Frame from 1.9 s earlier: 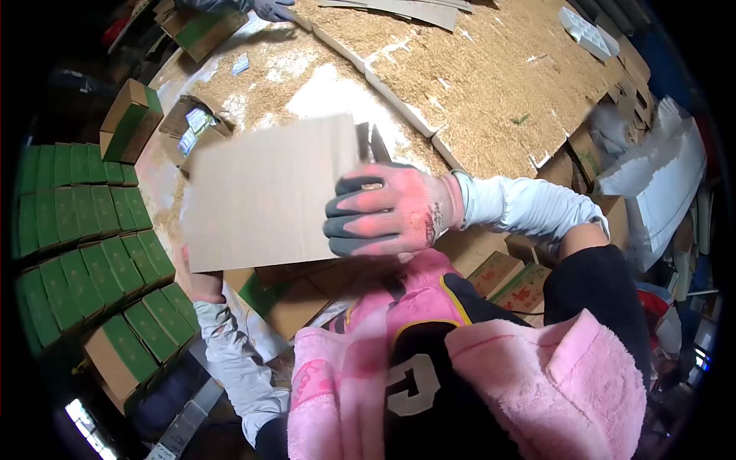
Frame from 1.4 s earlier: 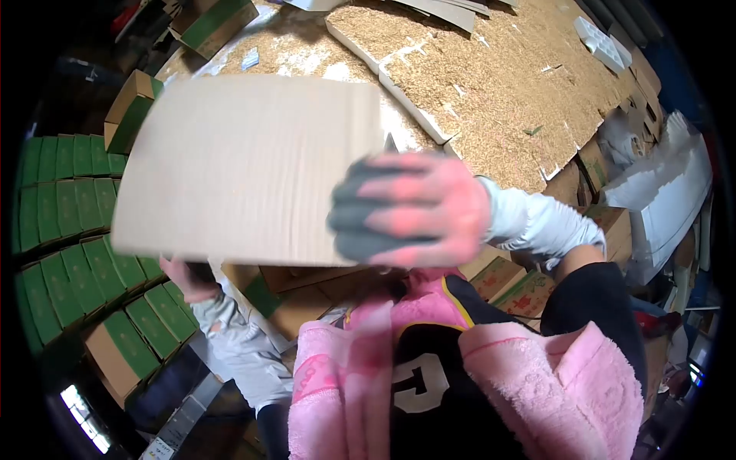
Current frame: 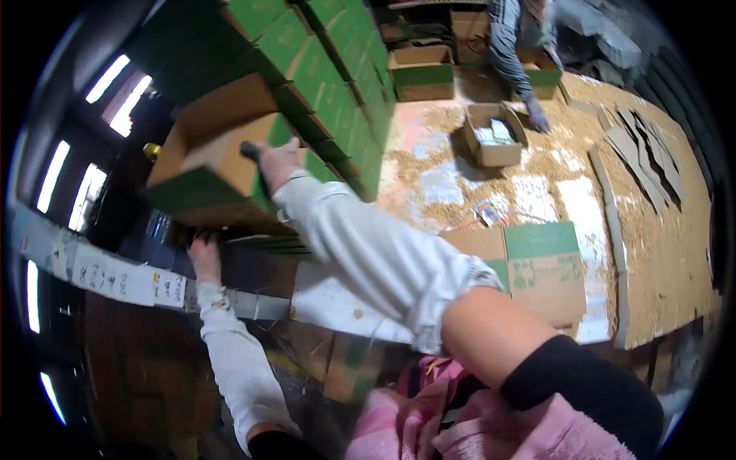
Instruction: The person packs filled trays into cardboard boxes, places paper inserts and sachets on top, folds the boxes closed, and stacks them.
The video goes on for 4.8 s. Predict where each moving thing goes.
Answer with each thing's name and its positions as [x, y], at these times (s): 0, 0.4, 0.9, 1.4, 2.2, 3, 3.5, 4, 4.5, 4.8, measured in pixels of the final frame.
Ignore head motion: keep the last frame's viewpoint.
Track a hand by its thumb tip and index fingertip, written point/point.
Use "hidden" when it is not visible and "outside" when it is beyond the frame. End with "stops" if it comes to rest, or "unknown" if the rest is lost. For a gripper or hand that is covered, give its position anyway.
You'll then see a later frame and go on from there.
green and brown cardboard box: [219, 155] [239, 174] stops
green and brown cardboard box: [517, 270] [517, 270] [517, 270] [566, 270] [656, 269] [634, 247] [618, 233] [570, 264] [561, 267] [579, 288]
white foam tray filled with husks: [650, 305] [650, 305] [650, 305] [650, 305] [650, 305] [650, 305] [650, 305] [650, 305] [662, 299] [648, 223]
white plastic strap: hidden [459, 224] [474, 224] [492, 192] stops
left hand: [211, 235]/[206, 229] [418, 278]/[408, 272] [443, 263]/[422, 266] [480, 295]/[470, 282] [646, 285]/[649, 265] [657, 309]/[666, 291] [577, 267]/[581, 242] [570, 236]/[566, 207] [567, 246]/[561, 225] [595, 234]/[590, 217]
right hand: [252, 144]/[288, 141] [468, 239]/[480, 214] [577, 271]/[584, 246] [572, 268]/[579, 248] [650, 260]/[657, 228] [658, 270]/[663, 255] [670, 243]/[662, 237] [656, 311]/[661, 318] [686, 317]/[686, 314] [687, 257]/[680, 246]

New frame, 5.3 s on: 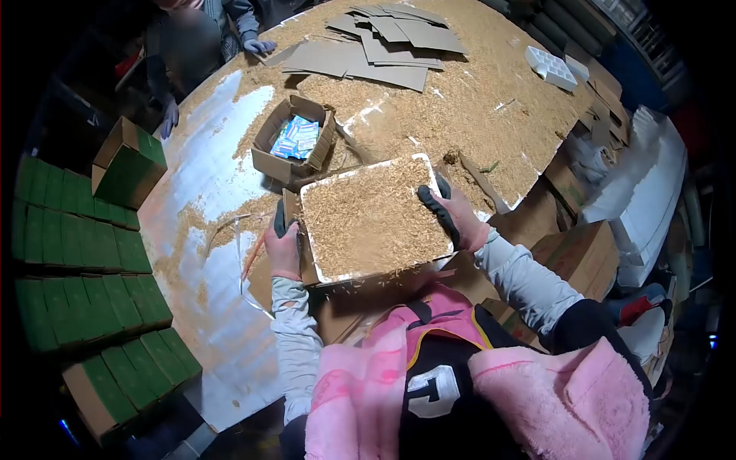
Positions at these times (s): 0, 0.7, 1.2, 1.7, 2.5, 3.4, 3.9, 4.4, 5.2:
green and brown cardboard box: [362, 232] [374, 255] [377, 255] [377, 255] [382, 230] hidden hidden hidden hidden
white foam tray filled with husks: [375, 219] [363, 243] [383, 233] [383, 233] hidden hidden hidden hidden hidden
small sachet: hidden hidden [297, 131] [380, 231] hidden hidden hidden hidden hidden
plain cardboard insert sheet: hidden hidden [372, 54] [318, 92] [371, 235] hidden hidden hidden hidden
left hand: [295, 224]/[287, 206] [286, 173]/[281, 168] [300, 136]/[293, 136] [342, 231]/[334, 206] [347, 256]/[316, 245] [109, 440]/[104, 433] [107, 441]/[102, 440] [278, 441]/[281, 437] [283, 455]/[285, 449]
right hand: [421, 192]/[420, 180] [360, 214]/[359, 213] [396, 76]/[398, 68] [413, 125]/[406, 101] [420, 217]/[418, 204] unknown

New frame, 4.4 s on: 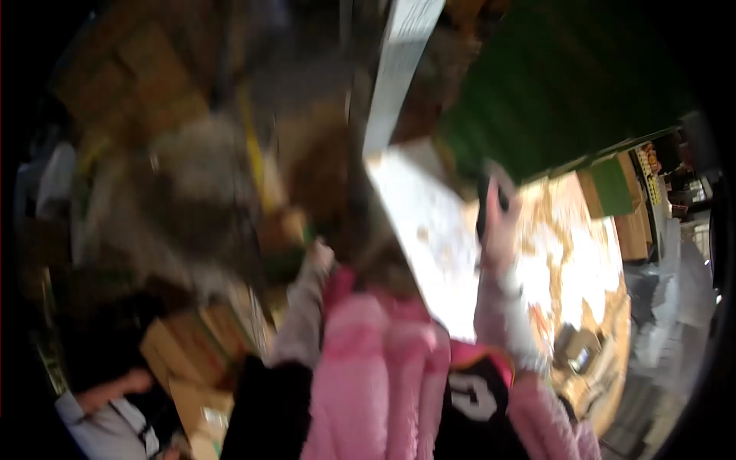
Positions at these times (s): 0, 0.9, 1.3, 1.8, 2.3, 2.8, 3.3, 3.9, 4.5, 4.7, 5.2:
left hand: [326, 245]/[331, 250] [328, 268]/[333, 269] [334, 277]/[338, 276] [344, 284]/[348, 281] [344, 291]/[348, 288] [320, 261]/[329, 250] [373, 289]/[372, 277] [411, 297]/[408, 282] [451, 317]/[450, 299] [460, 318]/[459, 299] [421, 306]/[418, 288]
right hand: [490, 188]/[494, 174] [335, 297]/[324, 288] [350, 309]/[336, 303] [360, 294]/[376, 296] [355, 309]/[366, 303] [607, 444]/[608, 432] [601, 448]/[594, 453] [598, 415]/[592, 420] outside outside outside

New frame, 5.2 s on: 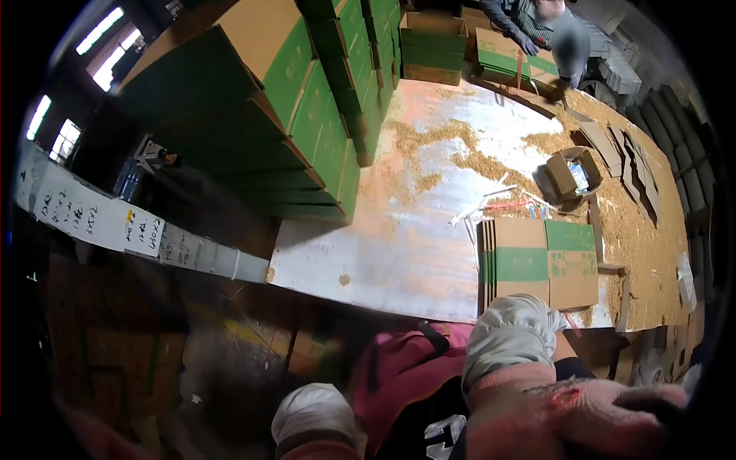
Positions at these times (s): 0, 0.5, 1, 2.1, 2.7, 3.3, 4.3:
green and brown cardboard box: [545, 262] [545, 262] [545, 262] [591, 248] [619, 237] [603, 229] [566, 244]
left hand: [312, 370]/[311, 355] [303, 360]/[304, 345] [463, 270]/[473, 257] [565, 243]/[553, 216] [599, 223]/[590, 217] [585, 235]/[596, 224] [560, 217]/[552, 203]
right hand: outside [536, 453]/[500, 452] [628, 403]/[617, 401] [600, 257]/[597, 230] [630, 270]/[629, 259] [629, 270]/[633, 231] [628, 233]/[628, 225]

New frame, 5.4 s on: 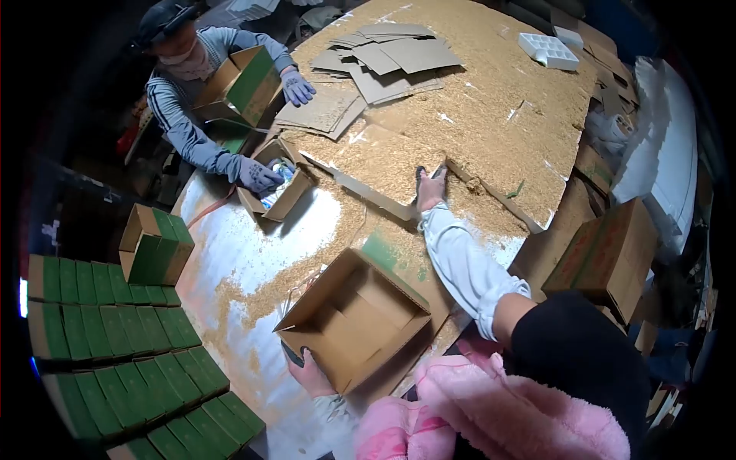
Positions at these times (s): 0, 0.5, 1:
green and brown cardboard box: [353, 320] [379, 283] [386, 283]
white foam tray filled with husks: [377, 168] [305, 286] [395, 283]
left hand: [306, 348]/[288, 336] [320, 293]/[317, 278] [334, 306]/[317, 293]
right hand: [422, 167]/[444, 166] [359, 255]/[348, 257] [431, 251]/[432, 235]

